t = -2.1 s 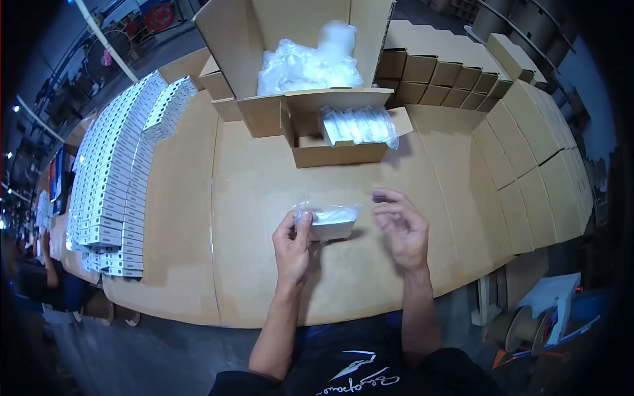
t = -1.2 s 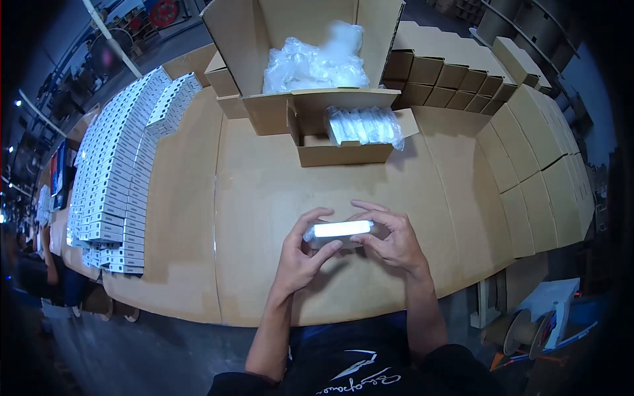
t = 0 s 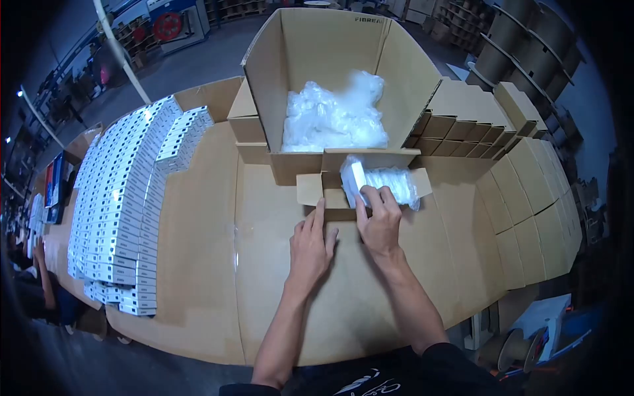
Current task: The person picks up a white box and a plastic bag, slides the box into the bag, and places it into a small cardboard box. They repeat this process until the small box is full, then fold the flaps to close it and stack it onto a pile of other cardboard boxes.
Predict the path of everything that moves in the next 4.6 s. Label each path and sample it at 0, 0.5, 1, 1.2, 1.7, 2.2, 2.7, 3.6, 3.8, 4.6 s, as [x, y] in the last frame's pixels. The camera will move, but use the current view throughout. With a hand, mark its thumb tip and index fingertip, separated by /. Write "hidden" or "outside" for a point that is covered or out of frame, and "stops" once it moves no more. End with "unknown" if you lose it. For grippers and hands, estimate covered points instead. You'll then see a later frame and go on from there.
white box with logo: hidden hidden hidden [157, 163] [163, 166] [193, 168] [370, 77] [412, 132] [427, 194] [417, 274]
clear plastic bag: hidden hidden hidden hidden hidden hidden [311, 116] [365, 168] [378, 224] [378, 293]
left hand: [335, 232]/[320, 199] [331, 240]/[322, 202] [291, 235]/[275, 200] [214, 201]/[200, 181] [171, 167]/[167, 157] [209, 201]/[198, 193] [307, 117]/[303, 109] [357, 147]/[354, 148] [356, 209]/[352, 220] [343, 282]/[335, 293]
right hand: [359, 200]/[363, 192] [354, 200]/[359, 197] [318, 211]/[324, 184] [246, 207]/[237, 189] [205, 172]/[198, 154] [209, 176]/[199, 168] [366, 99]/[356, 93] [384, 158]/[386, 160] [401, 216]/[397, 212] [413, 270]/[402, 279]

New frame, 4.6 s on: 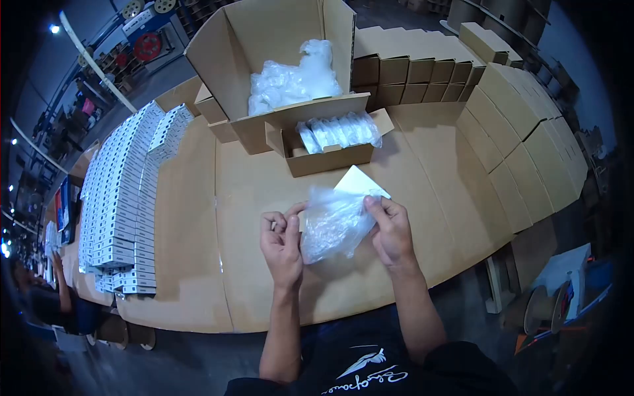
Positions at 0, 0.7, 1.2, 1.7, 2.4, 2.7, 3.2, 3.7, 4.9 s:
white box with logo: [361, 192] [354, 205] [366, 200] [361, 205] [360, 219] [368, 216] [376, 202] [350, 191] [329, 204]
clear plastic bag: [333, 226] [342, 240] [334, 234] [333, 228] [339, 235] [326, 228] [328, 225] [341, 239] [335, 230]
left hand: [291, 215]/[285, 227] [325, 226]/[324, 234] [305, 216]/[305, 216] [319, 220]/[314, 206] [326, 216]/[316, 219] [276, 190]/[260, 186] [339, 244]/[328, 231] [347, 257]/[338, 238] [343, 250]/[330, 228]
right hand: [369, 198]/[361, 211] [347, 226]/[346, 220] [369, 210]/[359, 200] [351, 225]/[355, 220] [356, 242]/[356, 237] [359, 238]/[362, 237] [374, 221]/[372, 214] [366, 197]/[367, 177] [355, 189]/[334, 190]

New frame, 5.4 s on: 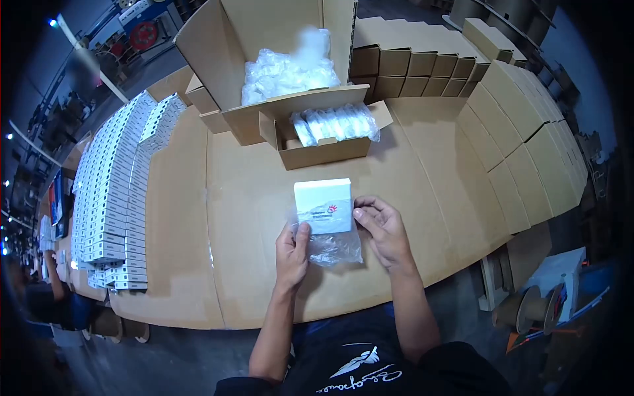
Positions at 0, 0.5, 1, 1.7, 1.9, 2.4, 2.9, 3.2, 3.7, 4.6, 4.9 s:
white box with logo: [324, 206] [327, 216] [320, 222] [325, 224] [325, 230] [313, 224] [315, 231] [314, 222] [300, 130] [293, 129] [292, 131]
clear plastic bag: [328, 236] [327, 226] [319, 221] [323, 221] [323, 227] [312, 220] [313, 232] [311, 225] [299, 129] [292, 127] [291, 129]
left hand: [301, 223]/[314, 215] [290, 218]/[293, 196] [283, 217]/[296, 196] [314, 223]/[311, 206] [309, 222]/[314, 218] [293, 213]/[303, 216] [284, 219]/[289, 211] [308, 229]/[303, 214] [281, 172]/[275, 148] stops
right hand: [355, 213]/[352, 203] [356, 211]/[354, 208] [358, 214]/[357, 209] [340, 211]/[329, 208] [335, 227]/[330, 221] [330, 241]/[324, 233] [333, 237]/[329, 229] [333, 230]/[324, 220] [318, 149]/[320, 139] [296, 141]/[299, 137] [296, 147]/[302, 141]

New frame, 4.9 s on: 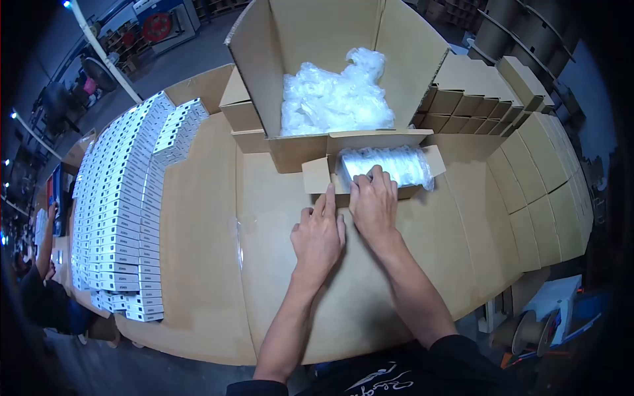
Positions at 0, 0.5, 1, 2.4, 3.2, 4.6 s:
white box with logo: hidden [151, 157] [152, 153] [416, 77] [388, 38] [443, 292]
clear plastic bag: hidden hidden hidden [325, 97] [343, 65] [407, 281]
left hand: [338, 220]/[329, 186] [257, 216]/[244, 193] [168, 162]/[161, 145] [324, 94]/[320, 91] [324, 60]/[311, 53] [392, 282]/[393, 277]
right hand: [353, 189]/[359, 183] [318, 190]/[325, 157] [200, 171]/[190, 149] [400, 99]/[395, 91] [367, 47]/[368, 51] [419, 296]/[410, 283]

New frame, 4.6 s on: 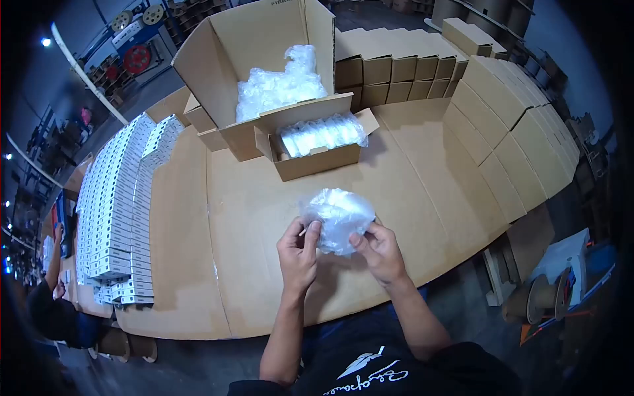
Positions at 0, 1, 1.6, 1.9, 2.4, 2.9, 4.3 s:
white box with logo: [348, 212] [349, 218] [344, 226] [350, 214] [358, 201] [360, 206] [324, 221]
clear plastic bag: [335, 222] [331, 234] [326, 235] [333, 241] [329, 236] [331, 241] [330, 250]
left hand: [317, 222]/[322, 220] [290, 241]/[285, 221] [304, 238]/[287, 215] [324, 256]/[319, 240] [330, 249]/[322, 236] [337, 254]/[330, 237] [308, 241]/[314, 232]
right hand: [348, 235]/[342, 226] [353, 237]/[350, 230] [344, 247]/[347, 243] [353, 228]/[348, 229] [363, 220]/[356, 212] [372, 220]/[366, 220] [343, 224]/[352, 192]

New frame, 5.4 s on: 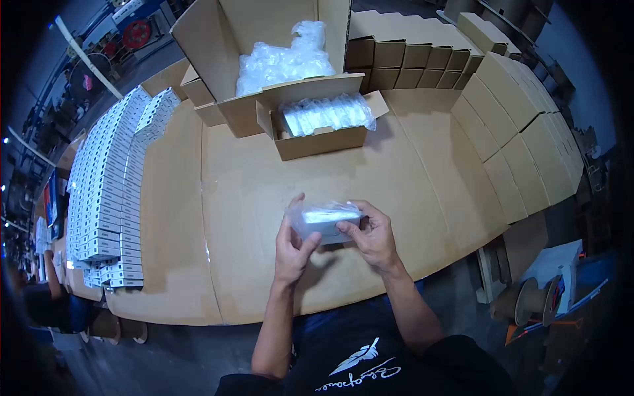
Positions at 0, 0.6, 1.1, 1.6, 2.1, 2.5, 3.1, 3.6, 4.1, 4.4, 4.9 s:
white box with logo: [331, 222] [320, 222] [313, 232] [310, 220] [284, 121] [263, 103] [265, 119] [254, 114] stops
clear plastic bag: [326, 221] [317, 218] [310, 231] [306, 222] [281, 120] [261, 99] [265, 118] [254, 114] stops
left hand: [309, 224]/[310, 203] [296, 210]/[307, 209] [287, 214]/[297, 215] [315, 228]/[312, 216] [277, 167]/[268, 141] [274, 157]/[264, 136] [264, 158]/[264, 137] [247, 158]/[247, 137] [144, 131]/[139, 122] [144, 136]/[143, 129] [153, 149]/[142, 144]
right hand: [338, 226]/[338, 206] [360, 222]/[359, 214] [337, 237]/[327, 226] [339, 226]/[328, 216] [311, 130]/[312, 117] [278, 116]/[280, 107] [279, 146]/[277, 128] [279, 150]/[274, 121] [177, 137]/[165, 122] [167, 133]/[157, 121] [147, 131]/[142, 107]

